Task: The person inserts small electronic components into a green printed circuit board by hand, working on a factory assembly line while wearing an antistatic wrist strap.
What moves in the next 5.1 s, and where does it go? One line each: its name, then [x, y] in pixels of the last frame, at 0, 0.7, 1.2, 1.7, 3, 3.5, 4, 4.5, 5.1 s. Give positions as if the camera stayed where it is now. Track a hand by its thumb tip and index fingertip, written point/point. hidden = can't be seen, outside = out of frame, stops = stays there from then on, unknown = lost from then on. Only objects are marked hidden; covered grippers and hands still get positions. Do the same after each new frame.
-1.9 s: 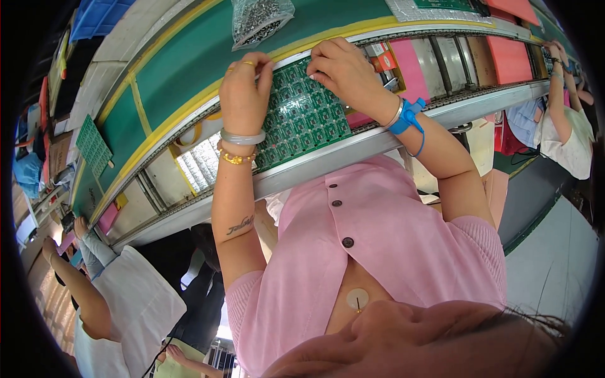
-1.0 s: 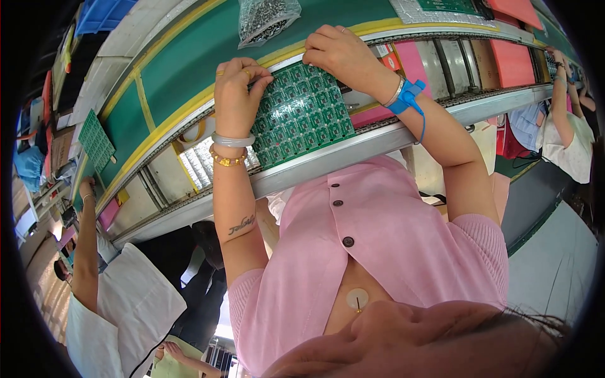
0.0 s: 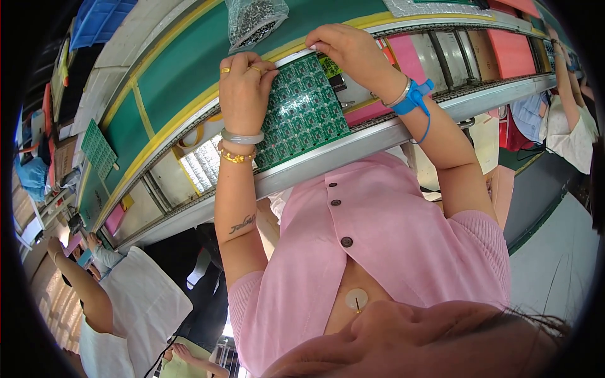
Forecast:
left hand: [276, 73]/[272, 68] [291, 68]/[286, 64] [266, 66]/[266, 59] [264, 75]/[263, 63] [254, 74]/[254, 69] [262, 74]/[259, 72] [281, 66]/[278, 61] [283, 67]/[279, 62] [229, 118]/[225, 119]
right hand: [316, 50]/[312, 45] [315, 58]/[315, 53] [309, 60]/[307, 54] [297, 54]/[293, 51] [303, 59]/[305, 57] [306, 61]/[305, 59] [316, 30]/[320, 28] [314, 31]/[319, 28] [310, 41]/[311, 36]

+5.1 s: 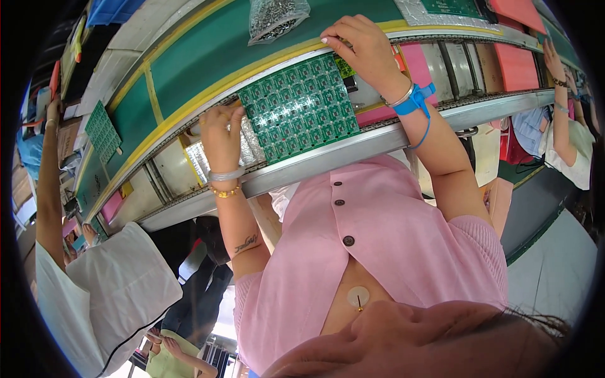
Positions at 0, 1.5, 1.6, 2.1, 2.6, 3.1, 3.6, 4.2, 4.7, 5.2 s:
small metal electronic component: hidden hidden [267, 24] [262, 28] [261, 62] [262, 126] [265, 107] [259, 105] [260, 103] [264, 109]
small metal electronic component: hidden hidden [282, 16] [286, 18] [309, 27] [298, 23] [303, 19] [306, 12] [311, 10] [308, 17]
left hand: [241, 110]/[236, 111] [268, 29]/[265, 26] [267, 28]/[265, 24] [262, 31]/[260, 28] [236, 113]/[250, 108] [350, 127]/[350, 116] [262, 110]/[259, 107] [269, 102]/[266, 100] [260, 107]/[257, 104] [264, 111]/[261, 108]
right hand: [327, 41]/[329, 36] [286, 19]/[288, 13] [286, 17]/[287, 11] [291, 22]/[295, 15] [315, 32]/[311, 27] [302, 23]/[297, 28] [309, 18]/[301, 17] [316, 13]/[303, 9] [320, 11]/[308, 9] [318, 18]/[306, 16]

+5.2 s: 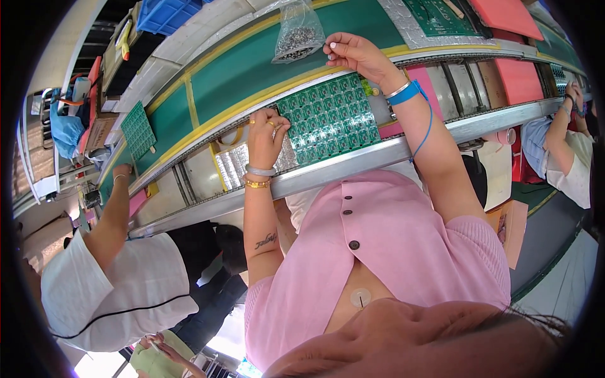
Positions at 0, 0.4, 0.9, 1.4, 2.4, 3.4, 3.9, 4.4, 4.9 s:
small metal electronic component: [327, 44] [326, 46] [325, 46] [325, 62] [365, 100] hidden hidden hidden hidden
left hand: [289, 127]/[287, 124] [288, 126]/[285, 124] [287, 126]/[285, 124] [286, 101]/[282, 95] [293, 58]/[290, 55] [283, 55]/[282, 53] [296, 116]/[293, 113] [298, 123]/[296, 118] [298, 125]/[296, 120]
right hand: [334, 45]/[325, 44] [333, 46]/[323, 46] [331, 46]/[323, 46] [328, 64]/[322, 61] [370, 103]/[371, 98] [305, 55]/[305, 50] [308, 50]/[308, 45] [327, 72]/[324, 68] [325, 72]/[326, 70]

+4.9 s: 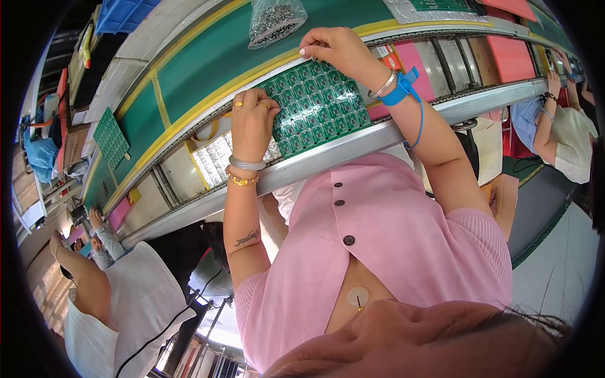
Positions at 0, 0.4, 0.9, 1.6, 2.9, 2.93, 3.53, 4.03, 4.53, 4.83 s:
left hand: [278, 111]/[275, 107] [273, 85]/[268, 80] [266, 48]/[261, 44] [264, 69]/[267, 66] unknown
right hand: [304, 51]/[305, 49] [319, 60]/[320, 56] [342, 87]/[343, 82] [344, 85]/[344, 82] [275, 29]/[277, 27] [274, 29]/[277, 27] [300, 47]/[298, 42] [324, 88]/[327, 82] stops

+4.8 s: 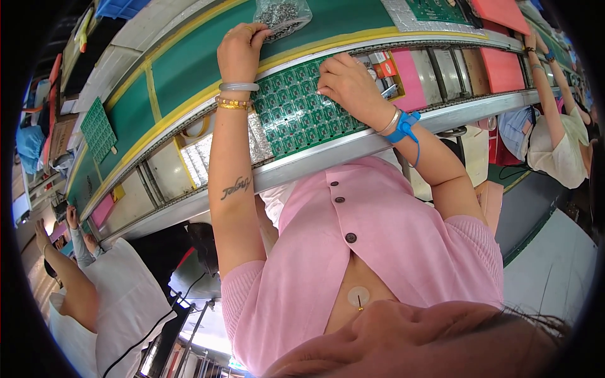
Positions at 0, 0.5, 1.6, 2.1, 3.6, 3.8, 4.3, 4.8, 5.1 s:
small metal electronic component: hidden hidden hidden hidden [319, 75] [318, 80] [308, 92] [306, 98] hidden
small metal electronic component: hidden hidden hidden hidden hidden [267, 35] [277, 101] [286, 106] [297, 105]
left hand: [268, 31]/[264, 29] [283, 87]/[279, 82] [295, 103]/[294, 95] [270, 40]/[268, 36] [269, 40]/[266, 35] [264, 41]/[263, 39] [268, 101]/[271, 93] [276, 106]/[280, 99] [286, 105]/[293, 98]
right hand: [322, 94]/[324, 87] [280, 33]/[280, 30] [280, 30]/[281, 27] [281, 34]/[282, 31] [324, 75]/[317, 73] [324, 80]/[317, 77] [313, 94]/[313, 90] [314, 99]/[312, 93] [307, 105]/[300, 95]

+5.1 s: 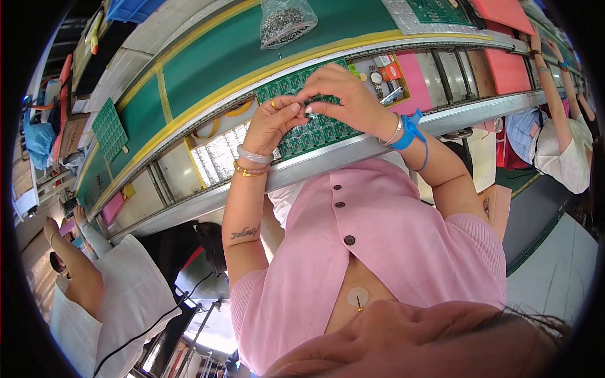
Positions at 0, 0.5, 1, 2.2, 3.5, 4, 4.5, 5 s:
small metal electronic component: [304, 107] [313, 96] [347, 80] [356, 99] hidden hidden hidden hidden
left hand: [294, 107]/[301, 100] [293, 111]/[299, 104] [273, 132]/[271, 127] [277, 56]/[272, 53] [281, 126]/[280, 122] [286, 128]/[286, 122] [280, 39]/[278, 36] [284, 41]/[281, 39]
right hand: [313, 107]/[307, 97] [318, 99]/[318, 94] [347, 74]/[345, 75] [360, 100]/[362, 95] [288, 32]/[292, 28] [292, 28]/[292, 25] [343, 88]/[344, 84] [347, 104]/[348, 99]

